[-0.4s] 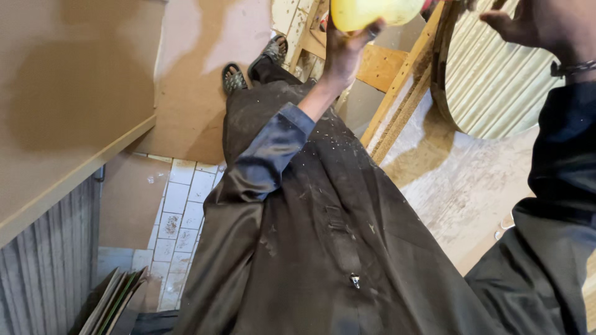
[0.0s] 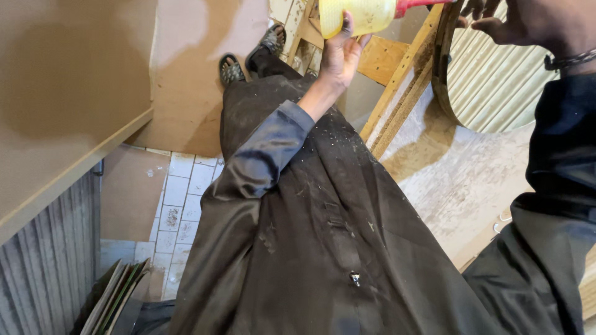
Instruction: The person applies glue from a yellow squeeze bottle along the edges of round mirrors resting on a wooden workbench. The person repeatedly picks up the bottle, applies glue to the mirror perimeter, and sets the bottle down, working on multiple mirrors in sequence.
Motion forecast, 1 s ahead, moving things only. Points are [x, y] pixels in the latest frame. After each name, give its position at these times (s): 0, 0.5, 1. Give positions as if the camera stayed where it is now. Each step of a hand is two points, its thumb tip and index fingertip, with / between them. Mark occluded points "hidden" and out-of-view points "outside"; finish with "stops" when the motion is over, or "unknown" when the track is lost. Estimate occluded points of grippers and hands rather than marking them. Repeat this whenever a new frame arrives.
yellow glue squeeze bottle with red nozzle: [363, 15] [363, 38] [369, 53]
left hand: [356, 18]/outside [355, 41]/[355, 27] [359, 46]/[364, 42]
right hand: [470, 28]/[474, 12] [476, 29]/[480, 15] [483, 43]/[453, 25]

